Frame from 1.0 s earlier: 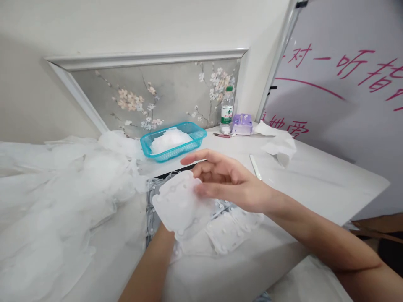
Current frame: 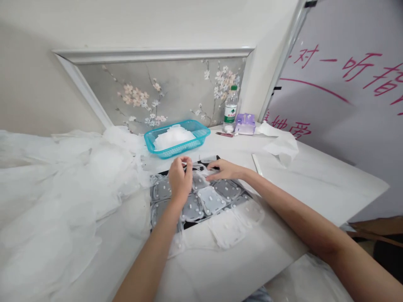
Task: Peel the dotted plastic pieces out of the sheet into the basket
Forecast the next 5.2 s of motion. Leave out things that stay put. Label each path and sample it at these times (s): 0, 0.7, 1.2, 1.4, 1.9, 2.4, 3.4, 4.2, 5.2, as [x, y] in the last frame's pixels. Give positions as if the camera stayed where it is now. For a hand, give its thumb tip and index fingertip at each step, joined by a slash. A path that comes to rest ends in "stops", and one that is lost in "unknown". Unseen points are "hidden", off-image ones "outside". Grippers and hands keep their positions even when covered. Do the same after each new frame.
translucent dotted plastic sheet: [205, 206] [197, 207] [199, 210] [200, 210] [201, 208] [202, 208] [197, 209] [199, 200] [200, 199]
translucent dotted plastic piece: hidden hidden [166, 215] [166, 215] [166, 215] [166, 215] [165, 198] [160, 195] [161, 192]
left hand: [188, 161]/[188, 162] [163, 205]/[147, 195] [164, 199]/[165, 196] [163, 198]/[165, 192] [163, 198]/[167, 196] [161, 197]/[164, 204] [171, 210]/[171, 205] [171, 200]/[170, 198] [168, 199]/[167, 199]
right hand: [206, 177]/[206, 173] [162, 199]/[159, 193] [168, 197]/[160, 192] [164, 196]/[159, 189] [163, 194]/[164, 199] unknown

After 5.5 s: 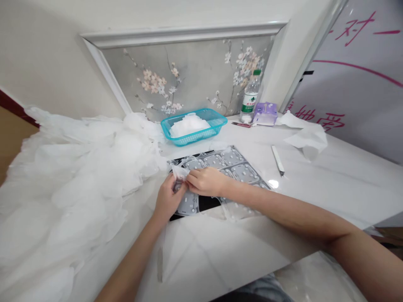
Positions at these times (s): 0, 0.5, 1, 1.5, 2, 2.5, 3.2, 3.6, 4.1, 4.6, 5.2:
translucent dotted plastic piece: [179, 172] [180, 173] [194, 165] [194, 173] [194, 171] [199, 183] [209, 170] [206, 164] [201, 163] [208, 147] hidden
left hand: [186, 182]/[185, 182] [185, 185]/[184, 187] [184, 184]/[186, 187] [181, 175]/[182, 179] [178, 176]/[179, 183] [180, 182]/[179, 190] [170, 182]/[162, 191] [177, 185]/[170, 169] [196, 186]/[196, 191] [189, 181]/[190, 189] [189, 194]/[188, 177]
right hand: [187, 185]/[190, 183] [188, 183]/[187, 179] [196, 156]/[196, 159] [187, 175]/[185, 173] [194, 157]/[194, 160] [187, 175]/[188, 165] [208, 161]/[212, 162] [199, 153]/[203, 156] [199, 151]/[201, 155] [213, 148]/[210, 145] [202, 173]/[197, 174]

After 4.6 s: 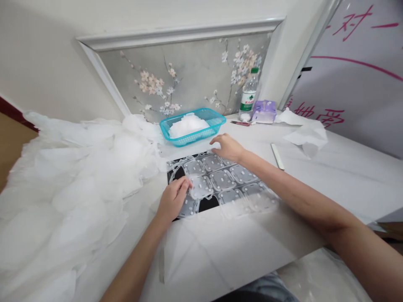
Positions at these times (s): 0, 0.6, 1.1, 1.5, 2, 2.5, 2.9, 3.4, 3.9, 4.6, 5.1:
translucent dotted plastic sheet: [220, 185] [218, 189] [217, 189] [216, 193] [217, 192] [216, 194] [216, 193] [216, 194] [216, 195] stops
translucent dotted plastic piece: hidden hidden [189, 167] [185, 171] [184, 171] [185, 168] [183, 171] [183, 173] [183, 173] [204, 152] [195, 168]
left hand: [189, 182]/[190, 190] [189, 195]/[188, 178] [193, 181]/[186, 187] [186, 175]/[186, 182] [189, 179]/[182, 177] [186, 180]/[182, 177] [189, 180]/[180, 176] [188, 180]/[177, 176] [188, 183]/[186, 180] [185, 178]/[186, 187] [187, 176]/[189, 180]
right hand: [212, 148]/[209, 145] [201, 173]/[197, 174] [193, 168]/[194, 170] [193, 173]/[191, 176] [192, 182]/[187, 179] [190, 180]/[189, 182] [188, 179]/[189, 180] [189, 175]/[189, 175] [189, 176]/[188, 173] [209, 140]/[208, 144] [196, 169]/[191, 169]

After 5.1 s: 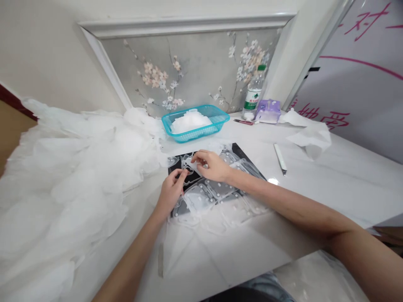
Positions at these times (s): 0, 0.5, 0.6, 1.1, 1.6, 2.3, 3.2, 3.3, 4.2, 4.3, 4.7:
translucent dotted plastic sheet: [215, 195] [216, 194] [216, 195] [218, 196] [221, 191] [216, 190] [216, 194] [216, 198] [210, 202] stops
translucent dotted plastic piece: [196, 164] [199, 175] [199, 175] [205, 156] [242, 130] [214, 138] hidden hidden hidden hidden hidden
translucent dotted plastic piece: hidden hidden hidden hidden hidden hidden [198, 171] [197, 173] [189, 166] [188, 165] [199, 151]
left hand: [188, 172]/[190, 176] [186, 169]/[188, 174] [188, 170]/[189, 176] [185, 175]/[182, 182] [181, 172]/[179, 180] [169, 183]/[170, 175] [194, 181]/[190, 190] [196, 182]/[191, 192] [192, 175]/[185, 183] [191, 174]/[183, 184] [195, 180]/[193, 184]
right hand: [198, 166]/[193, 165] [189, 169]/[187, 170] [188, 172]/[186, 173] [204, 144]/[205, 148] [239, 122]/[234, 121] [223, 143]/[213, 136] [207, 171]/[207, 175] [207, 180]/[204, 176] [193, 171]/[191, 170] [193, 171]/[191, 170] [205, 144]/[204, 146]

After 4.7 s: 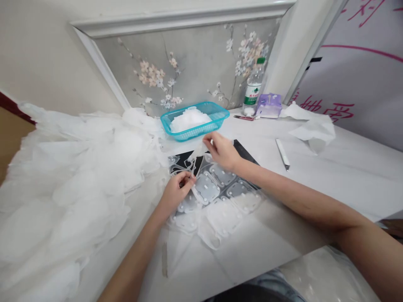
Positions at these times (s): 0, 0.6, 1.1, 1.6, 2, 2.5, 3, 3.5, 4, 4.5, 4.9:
translucent dotted plastic sheet: [213, 200] [214, 202] [213, 202] [213, 204] [214, 204] [213, 205] [213, 201] [206, 202] [206, 205] [207, 207] [207, 209]
translucent dotted plastic piece: [200, 149] [227, 132] [199, 156] [197, 162] [197, 161] [223, 131] [213, 141] hidden hidden hidden hidden
translucent dotted plastic piece: hidden hidden hidden hidden hidden [213, 181] [194, 171] [194, 161] [187, 167] [184, 175] [188, 178]
left hand: [196, 179]/[194, 183] [199, 182]/[197, 186] [190, 174]/[183, 188] [194, 176]/[190, 166] [192, 175]/[193, 184] [199, 183]/[199, 191] [177, 171]/[183, 174] [190, 172]/[194, 169] [190, 173]/[187, 167] [194, 176]/[193, 175] [199, 184]/[198, 182]
right hand: [205, 142]/[204, 144] [243, 112]/[242, 117] [203, 158]/[198, 147] [190, 156]/[196, 162] [191, 152]/[198, 158] [231, 120]/[227, 125] [203, 155]/[199, 155] [196, 146]/[196, 158] [191, 170]/[185, 161] [193, 177]/[188, 173] [200, 182]/[196, 181]

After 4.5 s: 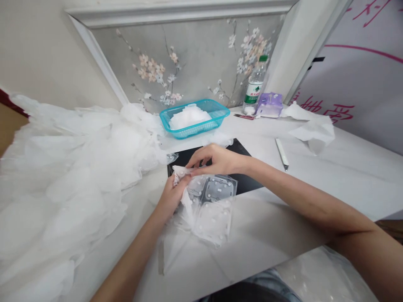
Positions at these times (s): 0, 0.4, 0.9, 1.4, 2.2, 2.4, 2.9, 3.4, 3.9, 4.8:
translucent dotted plastic sheet: [205, 206] [205, 208] [204, 203] [203, 205] [200, 176] [205, 175] [199, 184] stops
translucent dotted plastic piece: [182, 173] [186, 176] [193, 151] [250, 107] hidden hidden hidden hidden hidden hidden
translucent dotted plastic piece: hidden hidden hidden hidden [188, 180] [192, 177] [182, 169] [181, 167] [178, 168] [179, 165]
left hand: [192, 174]/[192, 173] [197, 182]/[196, 181] [195, 181]/[193, 187] [189, 175]/[186, 182] [195, 178]/[194, 167] [186, 180]/[182, 173] [176, 163]/[177, 168] [191, 175]/[182, 167] [179, 178]/[177, 170] [188, 174]/[179, 164]
right hand: [192, 175]/[187, 171] [198, 180]/[194, 180] [203, 140]/[195, 142] [256, 101]/[252, 103] [207, 148]/[208, 147] [217, 143]/[217, 141] [194, 180]/[186, 165] [193, 177]/[187, 170] [190, 177]/[189, 176] [193, 172]/[188, 173]

